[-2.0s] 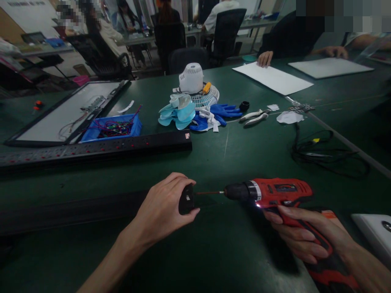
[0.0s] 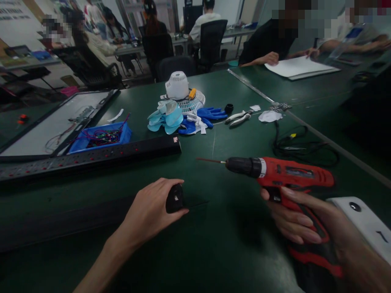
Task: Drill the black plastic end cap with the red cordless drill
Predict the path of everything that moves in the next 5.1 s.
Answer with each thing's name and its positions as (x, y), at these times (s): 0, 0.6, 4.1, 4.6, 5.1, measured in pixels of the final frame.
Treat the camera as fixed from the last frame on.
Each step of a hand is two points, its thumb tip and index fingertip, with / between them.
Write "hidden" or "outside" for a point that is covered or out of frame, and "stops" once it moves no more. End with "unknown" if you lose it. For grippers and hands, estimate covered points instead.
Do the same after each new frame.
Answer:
red cordless drill: (293, 189) (279, 198) (273, 196) (263, 206) (263, 205)
long black bar with plastic end cap: (92, 220) (116, 216) hidden hidden (136, 210)
right hand: (276, 186)/(264, 195) (267, 187)/(258, 187) (266, 186)/(253, 190) (262, 190)/(237, 202) (258, 191)/(239, 205)

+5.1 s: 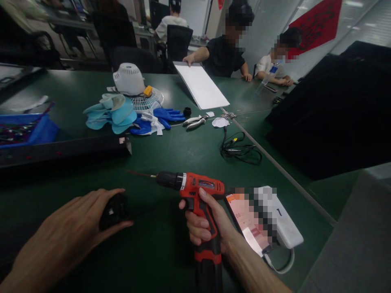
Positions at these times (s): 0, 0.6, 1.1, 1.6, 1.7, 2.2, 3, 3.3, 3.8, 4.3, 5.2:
red cordless drill: (202, 201) (202, 201) (191, 186) (192, 191) (192, 190) (195, 188) (194, 188) (196, 184) (199, 183) (198, 183) (197, 185)
long black bar with plastic end cap: (40, 236) outside outside hidden hidden outside (3, 220) hidden outside outside outside
left hand: (127, 220)/(121, 195) (123, 220)/(117, 190) (123, 201)/(111, 179) (122, 198)/(109, 175) (122, 198)/(109, 174) (119, 195)/(108, 176) (118, 193)/(109, 179) (124, 197)/(113, 175) (124, 193)/(112, 171) (123, 192)/(113, 172) (121, 197)/(112, 176)
right hand: (200, 189)/(181, 205) (195, 190)/(180, 209) (187, 175)/(172, 192) (188, 178)/(176, 195) (188, 179)/(176, 195) (191, 178)/(181, 196) (189, 190)/(181, 198) (187, 187)/(182, 193) (191, 185)/(184, 191) (189, 184)/(182, 192) (191, 187)/(182, 195)

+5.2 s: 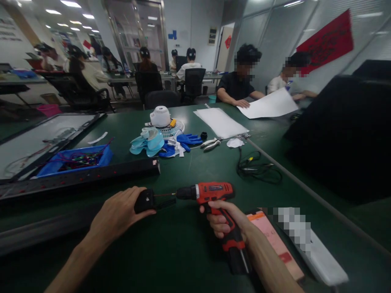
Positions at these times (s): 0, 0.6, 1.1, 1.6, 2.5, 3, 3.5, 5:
red cordless drill: (216, 202) (317, 209) outside (302, 216) (215, 189) (214, 186) (213, 187) (214, 192)
long black bar with plastic end cap: (76, 223) (112, 226) (112, 226) (112, 226) (19, 231) (38, 215) (42, 218) outside
smartphone with orange screen: (274, 243) (274, 243) (286, 255) (287, 232) (290, 226) stops
left hand: (155, 209)/(149, 191) (215, 243)/(240, 216) (272, 240)/(288, 229) (279, 227)/(292, 214) (148, 207)/(140, 187) stops
right hand: (211, 203)/(204, 211) (301, 205)/(285, 207) (389, 238)/(366, 235) unknown

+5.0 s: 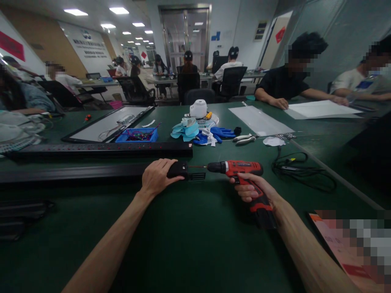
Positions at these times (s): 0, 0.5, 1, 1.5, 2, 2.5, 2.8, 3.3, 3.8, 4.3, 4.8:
long black bar with plastic end cap: (98, 173) (96, 172) (101, 171) (109, 171) (112, 169) (115, 170) (117, 170) (112, 169) stops

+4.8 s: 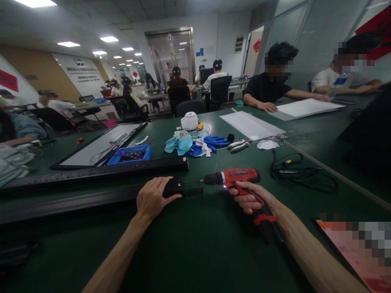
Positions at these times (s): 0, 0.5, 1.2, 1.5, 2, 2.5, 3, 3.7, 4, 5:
red cordless drill: (243, 185) (243, 185) (245, 182) (246, 183) (245, 184) (244, 184) (246, 175) (243, 175) (243, 180) (242, 184)
long black bar with plastic end cap: (95, 200) (96, 200) (102, 199) (104, 199) (102, 201) (99, 202) (98, 201) (86, 203) (85, 203) (97, 199)
left hand: (180, 194)/(171, 178) (180, 194)/(171, 178) (182, 192)/(178, 176) (186, 190)/(187, 182) (188, 192)/(183, 177) stops
right hand: (235, 183)/(237, 191) (236, 183)/(237, 191) (239, 180)/(237, 187) (241, 180)/(238, 187) (237, 184)/(234, 192) (237, 183)/(235, 192) (236, 179)/(232, 188) (235, 176)/(236, 185) (236, 180)/(236, 190) (236, 186)/(226, 188)

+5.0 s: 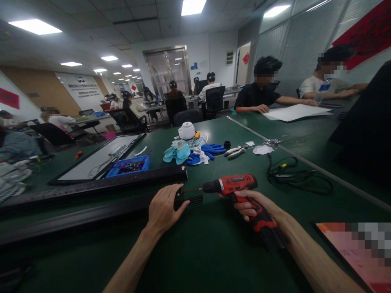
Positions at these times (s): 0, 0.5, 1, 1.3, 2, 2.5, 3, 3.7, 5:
long black bar with plastic end cap: (95, 214) (87, 217) (86, 217) (83, 218) (89, 216) (89, 215) (89, 215) (83, 217) (88, 216)
right hand: (234, 192)/(224, 195) (234, 191)/(223, 196) (233, 190)/(229, 197) (233, 187)/(228, 195) (232, 185)/(231, 194) (232, 187)/(229, 195) (231, 184)/(225, 196) (232, 188)/(232, 195) (233, 187)/(234, 196)

